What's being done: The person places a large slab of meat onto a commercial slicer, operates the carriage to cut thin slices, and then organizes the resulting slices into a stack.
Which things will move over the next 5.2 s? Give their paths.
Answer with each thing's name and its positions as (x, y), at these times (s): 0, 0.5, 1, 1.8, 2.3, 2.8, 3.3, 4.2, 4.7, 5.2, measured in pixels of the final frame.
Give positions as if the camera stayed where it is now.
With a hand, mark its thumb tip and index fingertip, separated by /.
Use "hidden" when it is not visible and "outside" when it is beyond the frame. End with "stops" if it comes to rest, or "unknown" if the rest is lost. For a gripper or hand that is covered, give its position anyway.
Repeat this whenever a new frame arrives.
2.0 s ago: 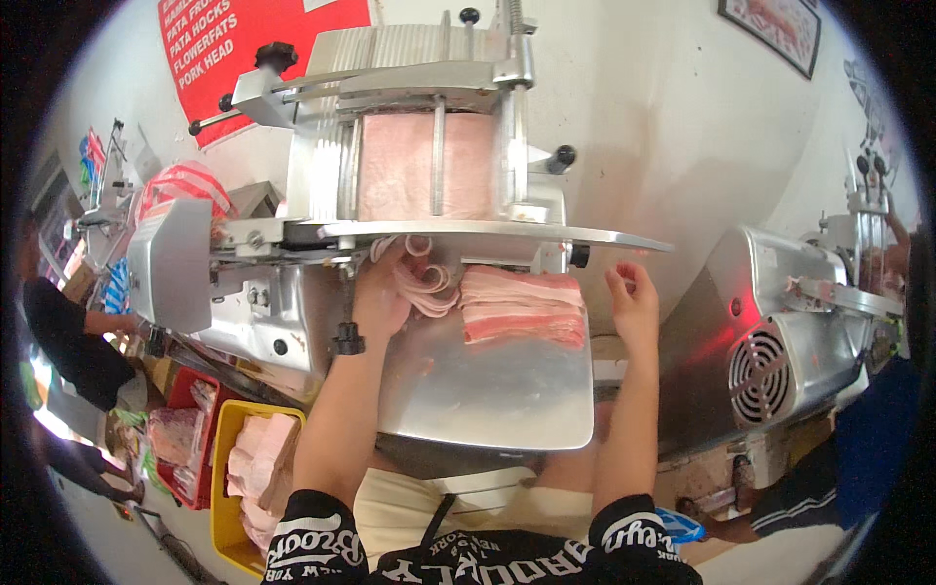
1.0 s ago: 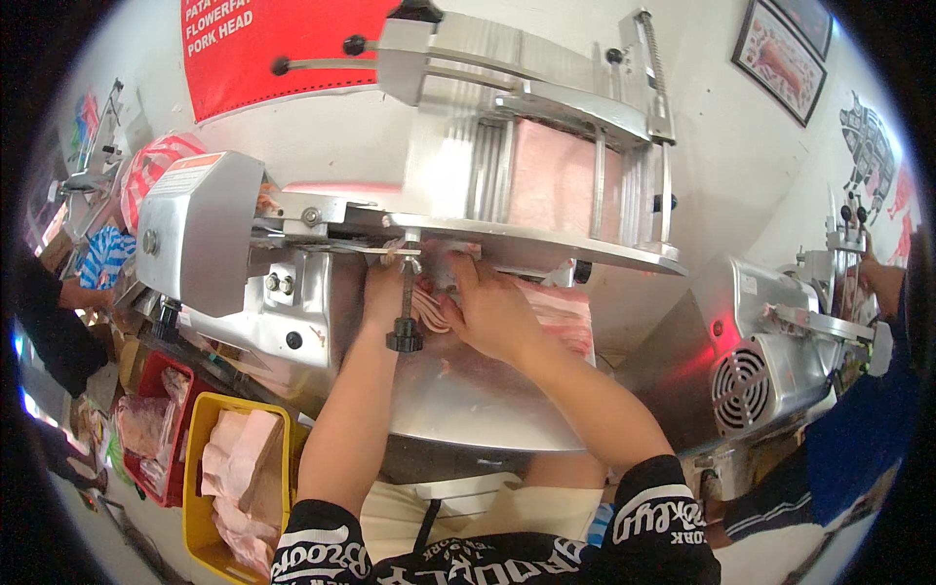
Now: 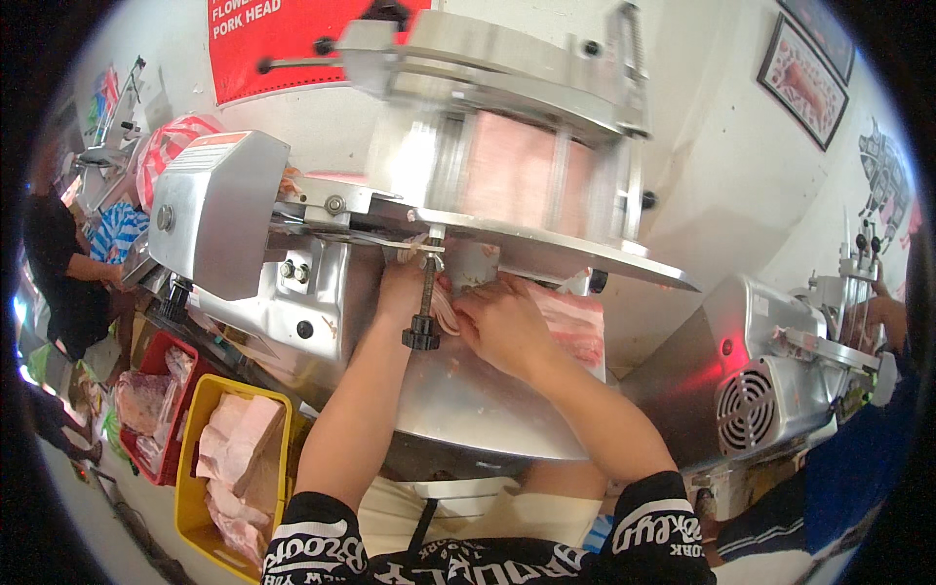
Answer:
bunch of thin pork belly slices: (446, 307) (450, 295) (446, 303) (443, 289) (447, 304) (439, 292) (439, 288) (530, 317) (561, 318) (561, 318)
bunch of thin pork belly slices: hidden hidden hidden hidden hidden hidden hidden (450, 261) (437, 287) (429, 279)
left hand: (430, 247)/(435, 244) (436, 244)/(444, 237) (443, 252)/(438, 242) (431, 242)/(442, 235) (432, 242)/(437, 242) (422, 246)/(432, 238) (417, 244)/(430, 237) (433, 238)/(439, 237) (443, 244)/(456, 245) (421, 241)/(436, 243)
right hand: (465, 317)/(463, 303) (450, 300)/(466, 237) (463, 314)/(461, 300) (455, 298)/(462, 238) (469, 319)/(469, 305) (455, 301)/(469, 240) (445, 329)/(452, 262) (551, 334)/(562, 295) (493, 335)/(485, 297) (449, 321)/(445, 296)

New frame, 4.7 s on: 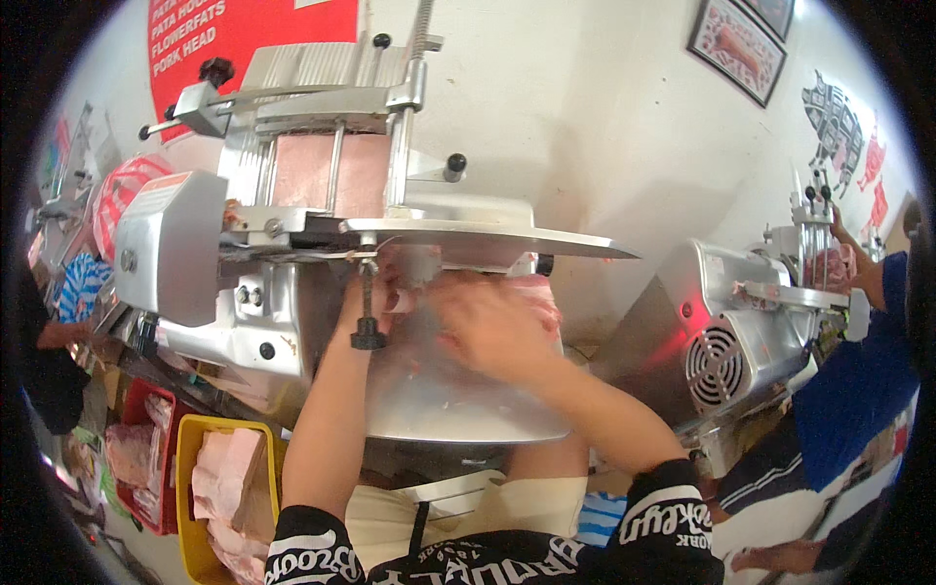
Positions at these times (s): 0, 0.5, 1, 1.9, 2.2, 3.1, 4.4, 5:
bunch of thin pork belly slices: (392, 292) (383, 285) (392, 282) (417, 268) (417, 265) hidden (390, 288) (382, 291)
left hand: (392, 250)/(405, 249) (371, 250)/(385, 250) (368, 250)/(387, 248) (393, 245)/(396, 236) (394, 242)/(396, 230) (363, 263)/(372, 263) (378, 249)/(386, 244) (372, 257)/(384, 253)
right hand: (450, 330)/(437, 295) (407, 323)/(400, 299) (405, 317)/(407, 290) (407, 316)/(415, 253) (414, 309)/(407, 250) (383, 313)/(390, 253) (395, 308)/(408, 246) (403, 320)/(396, 285)

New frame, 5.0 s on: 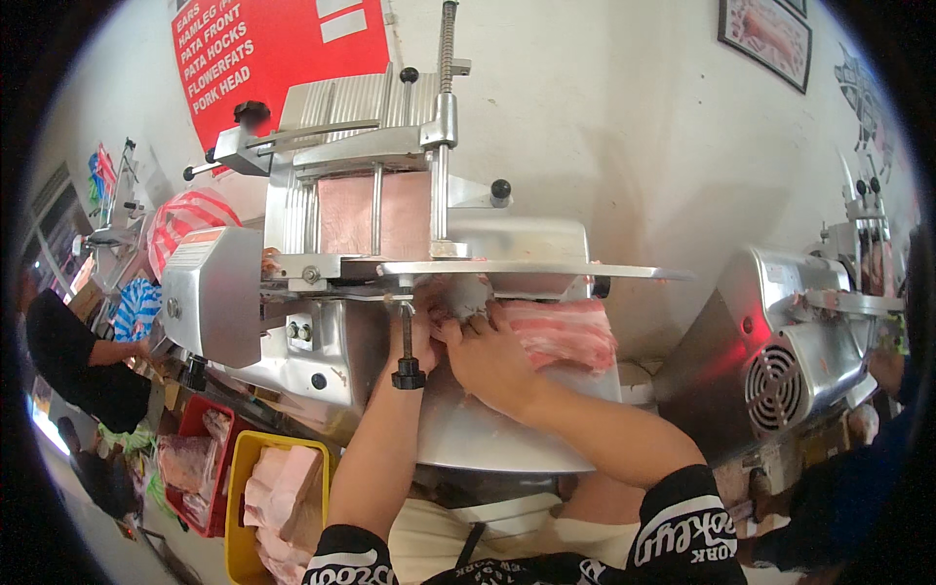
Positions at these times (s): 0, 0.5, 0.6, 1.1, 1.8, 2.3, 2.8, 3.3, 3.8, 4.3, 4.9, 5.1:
bunch of thin pork belly slices: (436, 322) (442, 326) (448, 329) (441, 319) (441, 325) (446, 318) (442, 327) (442, 320) (464, 313) (533, 333) (562, 335) (562, 335)
bunch of thin pork belly slices: hidden hidden hidden hidden hidden hidden hidden hidden hidden (451, 290) (432, 314) (448, 316)
right hand: (456, 351)/(449, 316) (454, 346)/(463, 290) (452, 340)/(464, 279) (460, 338)/(453, 308) (452, 352)/(461, 292) (459, 334)/(455, 289) (460, 360)/(464, 331) (456, 339)/(459, 277) (490, 328)/(499, 301) (556, 322)/(571, 291) (450, 340)/(447, 319) (493, 393)/(483, 373)

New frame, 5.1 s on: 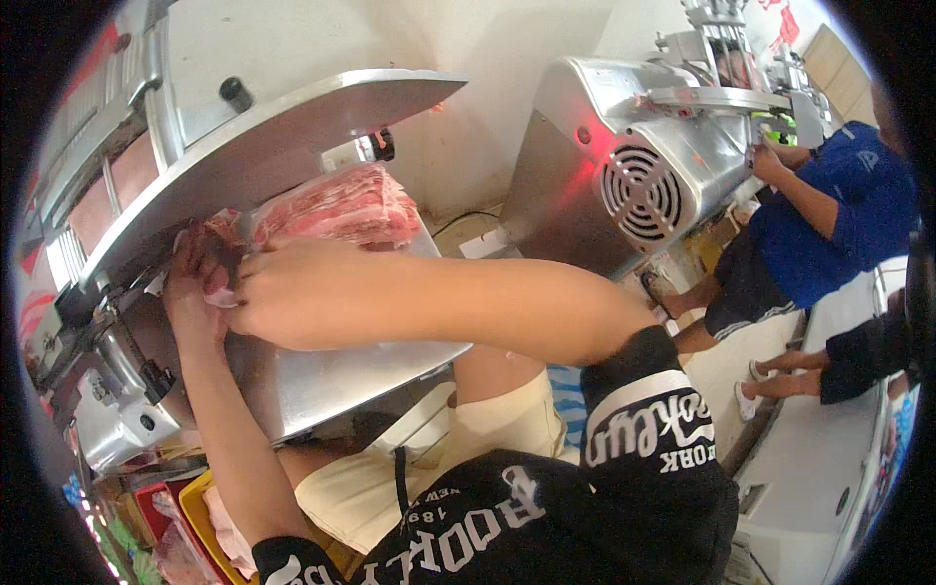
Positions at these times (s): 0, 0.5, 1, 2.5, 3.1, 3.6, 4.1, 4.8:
bunch of thin pork belly slices: (219, 271) (236, 265) (244, 249) (244, 232) (241, 227) (234, 224) (239, 225) (233, 265)
left hand: (190, 236)/(209, 224) (200, 242)/(208, 223) (200, 236)/(227, 234) (220, 217)/(235, 208) (223, 217)/(229, 206) (217, 217)/(229, 210) (216, 222)/(232, 213) (196, 242)/(213, 225)
right hand: (290, 329)/(270, 312) (529, 371)/(524, 356) (504, 230)/(498, 228) (275, 269)/(235, 231) (266, 258)/(238, 207) (265, 253)/(232, 230) (265, 282)/(248, 258) (249, 293)/(226, 260)

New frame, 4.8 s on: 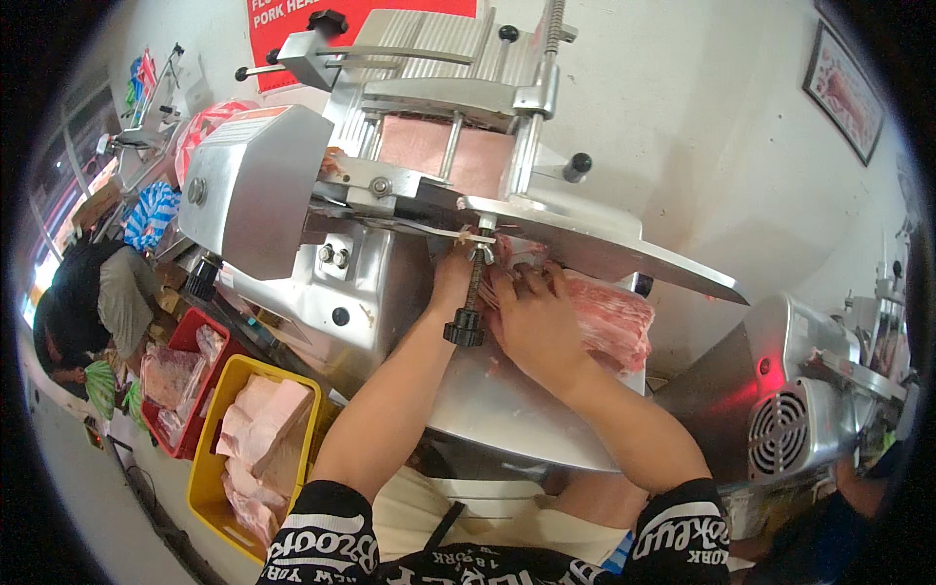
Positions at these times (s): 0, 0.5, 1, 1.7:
right hand: (496, 310)/(502, 273) (497, 306)/(503, 279) (504, 287)/(509, 234) (499, 294)/(508, 246)

